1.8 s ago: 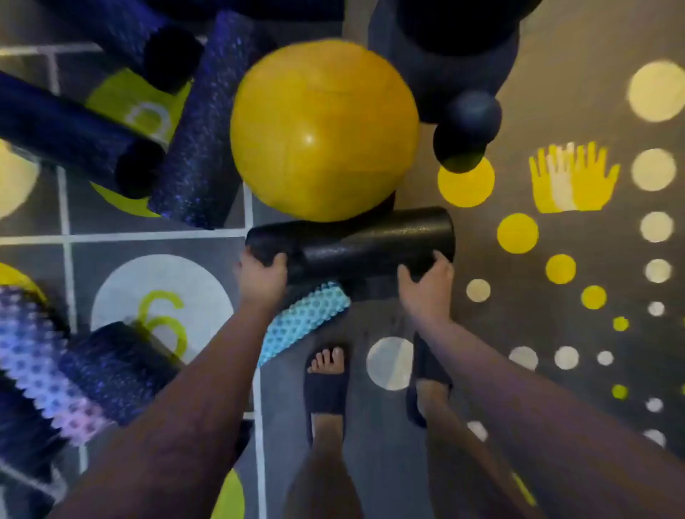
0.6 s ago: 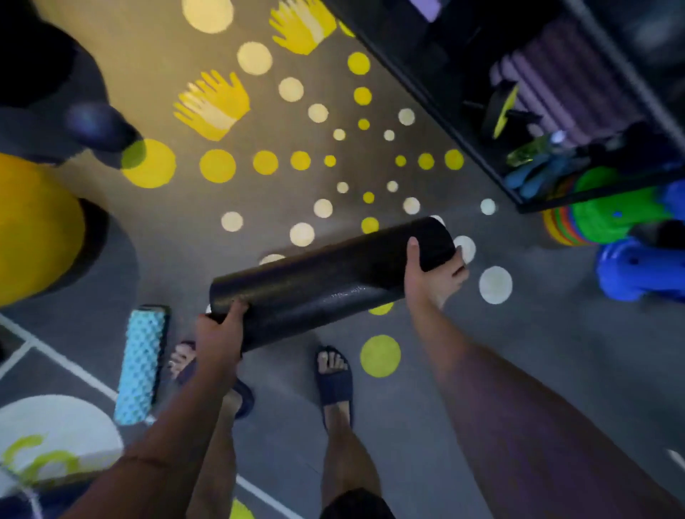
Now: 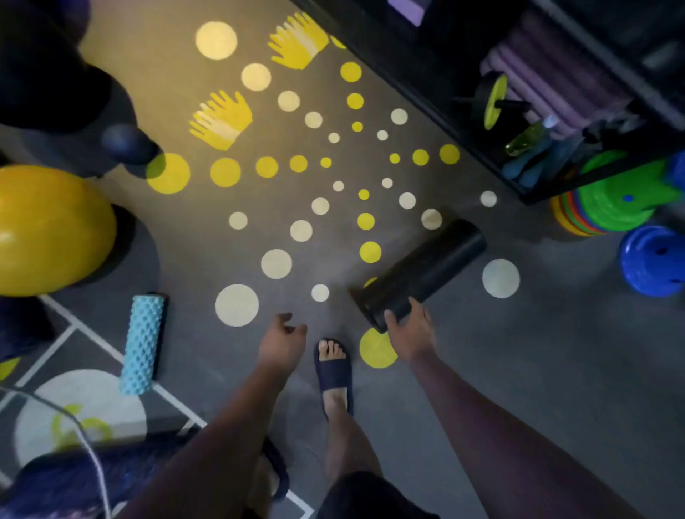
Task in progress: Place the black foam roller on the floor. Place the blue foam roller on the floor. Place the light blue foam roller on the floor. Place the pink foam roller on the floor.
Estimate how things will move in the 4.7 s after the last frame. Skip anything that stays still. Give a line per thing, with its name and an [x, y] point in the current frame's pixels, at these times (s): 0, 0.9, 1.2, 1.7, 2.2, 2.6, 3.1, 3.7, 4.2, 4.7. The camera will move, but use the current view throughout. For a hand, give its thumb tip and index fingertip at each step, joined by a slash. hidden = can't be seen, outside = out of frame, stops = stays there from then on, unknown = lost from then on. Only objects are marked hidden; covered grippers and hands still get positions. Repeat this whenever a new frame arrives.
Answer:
blue-speckled dark foam roller: [102, 474] [102, 474] [88, 476] [123, 409] [303, 286] [286, 292] [283, 326] stops
light blue textured foam roller: [142, 344] [142, 344] [142, 344] [142, 344] [142, 344] [142, 344] [134, 343] [273, 290] hidden hidden
left hand: [302, 325]/[291, 317] [80, 511]/[98, 506] [120, 490]/[119, 500] [139, 438]/[131, 434] [279, 307]/[287, 295] [207, 315]/[209, 306] [155, 354]/[132, 348] [219, 323]/[219, 312] [96, 398]/[91, 386] [42, 515]/outside
right hand: [388, 313]/[411, 300] [110, 507]/[128, 446] [152, 508]/[149, 442] [179, 437]/[201, 374] [288, 303]/[321, 308] [276, 284]/[303, 279] [149, 346]/[165, 325] [289, 282]/[294, 273] [154, 346]/[142, 335] [75, 464]/[67, 454]

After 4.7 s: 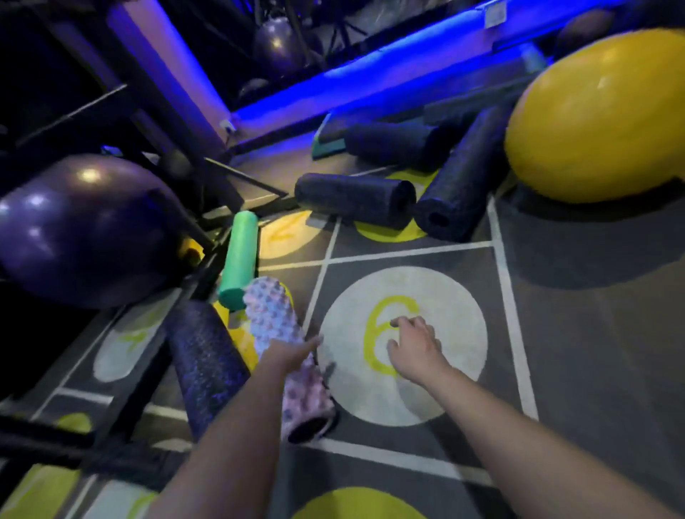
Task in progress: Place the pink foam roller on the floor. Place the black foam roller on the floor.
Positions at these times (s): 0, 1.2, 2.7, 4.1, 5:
pink and lilac knobbly foam roller: [287, 358] outside hidden outside outside
blue-speckled black foam roller: [209, 364] hidden [199, 376] hidden hidden
left hand: [320, 346]/[280, 346] outside [238, 369]/[211, 380] outside outside
right hand: [393, 338]/[394, 322] outside [276, 354]/[284, 330] outside outside

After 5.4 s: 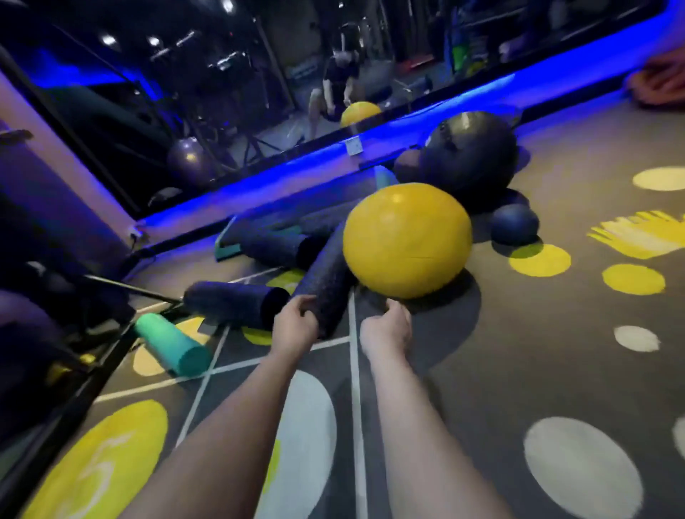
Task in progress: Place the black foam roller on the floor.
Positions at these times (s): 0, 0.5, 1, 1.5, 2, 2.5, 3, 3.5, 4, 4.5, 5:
blue-speckled black foam roller: [326, 280] [326, 280] [319, 282] [304, 263] [614, 319] outside [470, 323] stops
blue-speckled black foam roller: [236, 304] [236, 304] [236, 304] [236, 304] [236, 304] [236, 304] [236, 304] [236, 304] [226, 313] [235, 276] [582, 272]
left hand: [308, 319]/[317, 305] [276, 288]/[283, 293] [281, 294]/[295, 314] [276, 277]/[289, 300] [556, 367]/[524, 360] outside [394, 362]/[413, 343] [219, 333]/[221, 328] [220, 324]/[239, 333] [241, 290]/[262, 298] [506, 350]/[511, 322]
right hand: [377, 319]/[387, 299] [309, 298]/[332, 294] [282, 306]/[317, 293] [279, 305]/[319, 277] [571, 419]/[642, 412] unknown

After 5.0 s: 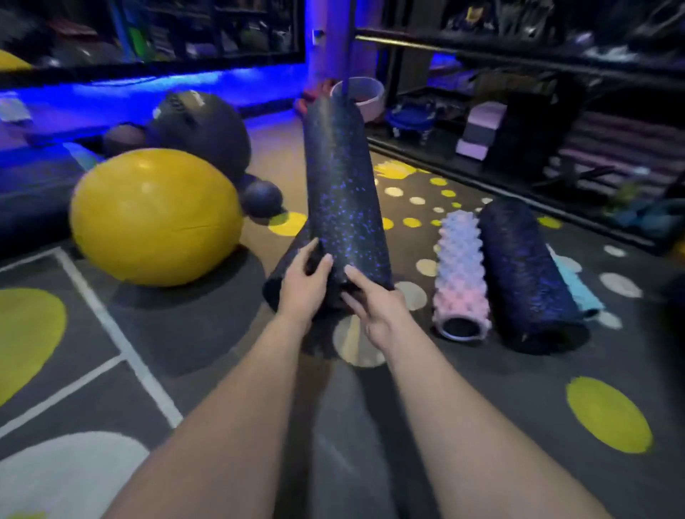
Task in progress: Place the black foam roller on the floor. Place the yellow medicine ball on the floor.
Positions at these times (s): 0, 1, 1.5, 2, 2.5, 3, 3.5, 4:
blue-speckled black foam roller: [345, 201] hidden hidden [393, 230] stops
yellow medicine ball: [156, 217] [156, 217] [156, 217] [153, 210] [256, 162] [296, 132] [305, 107] [348, 95]
left hand: [332, 255]/[322, 241] outside outside [85, 244]/[86, 230] [255, 170]/[237, 163] [325, 127]/[322, 116] [286, 106]/[281, 110] [345, 97]/[347, 99]
right hand: [339, 270]/[361, 276] [53, 365]/[64, 343] [4, 328]/[15, 309] [101, 238]/[97, 216] [293, 160]/[287, 147] [359, 160]/[371, 175] [303, 116]/[315, 144] [357, 127]/[362, 145]

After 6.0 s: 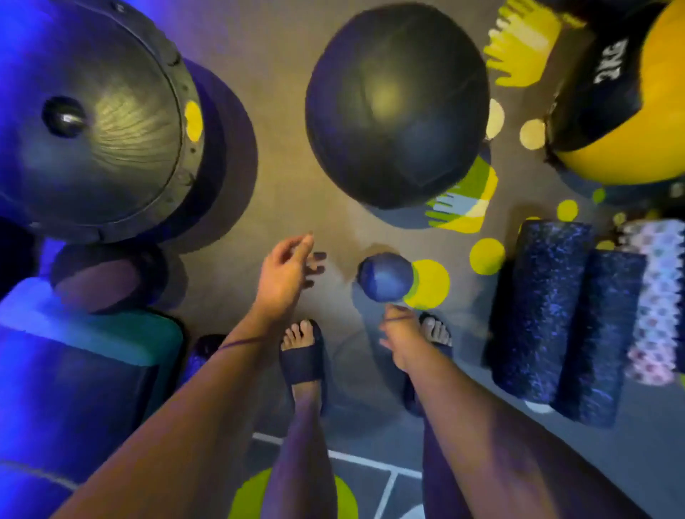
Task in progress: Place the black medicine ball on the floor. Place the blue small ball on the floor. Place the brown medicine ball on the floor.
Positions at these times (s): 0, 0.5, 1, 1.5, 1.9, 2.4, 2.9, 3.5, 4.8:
blue-speckled black foam roller: [201, 358] [201, 358] [201, 358] [201, 358] [201, 358] [201, 358] [201, 358] [198, 399] [600, 321]
small blue ball: [385, 277] [395, 259] [451, 134] stops
brown and black medicine ball: [98, 276] [98, 276] [98, 276] [92, 274] [151, 288] [336, 257] [373, 179] stops
left hand: [311, 235]/[318, 241] [354, 273]/[355, 277] [232, 299]/[227, 294] [102, 272]/[45, 273] [227, 298]/[217, 280] [288, 293]/[290, 283] [254, 311]/[265, 308] [231, 434]/[171, 403] [605, 440]/[588, 387]
right hand: [386, 307]/[384, 312] [423, 255]/[402, 267] [309, 250]/[317, 256] [207, 295]/[226, 290] [286, 299]/[292, 310] [398, 246]/[379, 256] [337, 274]/[333, 287] [270, 385]/[285, 398] outside

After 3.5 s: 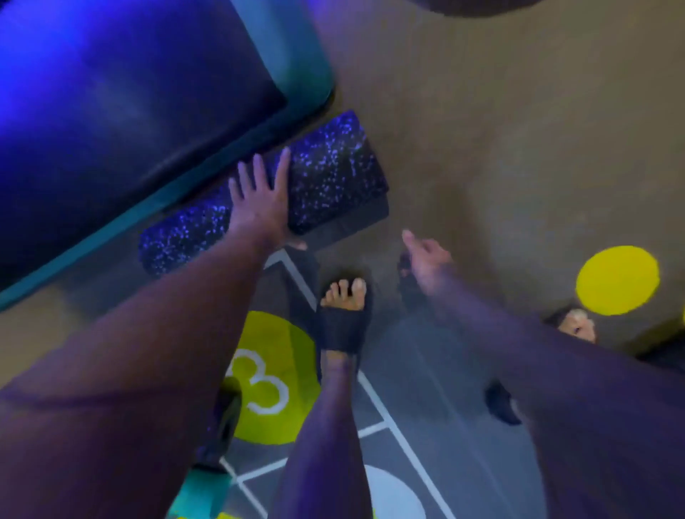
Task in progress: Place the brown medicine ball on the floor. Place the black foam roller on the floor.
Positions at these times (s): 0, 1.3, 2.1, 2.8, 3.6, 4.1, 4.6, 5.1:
blue-speckled black foam roller: [265, 195] outside outside stops
blue-speckled black foam roller: [219, 423] [219, 423] [219, 423] [219, 423] [219, 423] [128, 425] outside outside
left hand: [306, 246]/[278, 151] outside unknown
right hand: [399, 231]/[401, 258] outside unknown

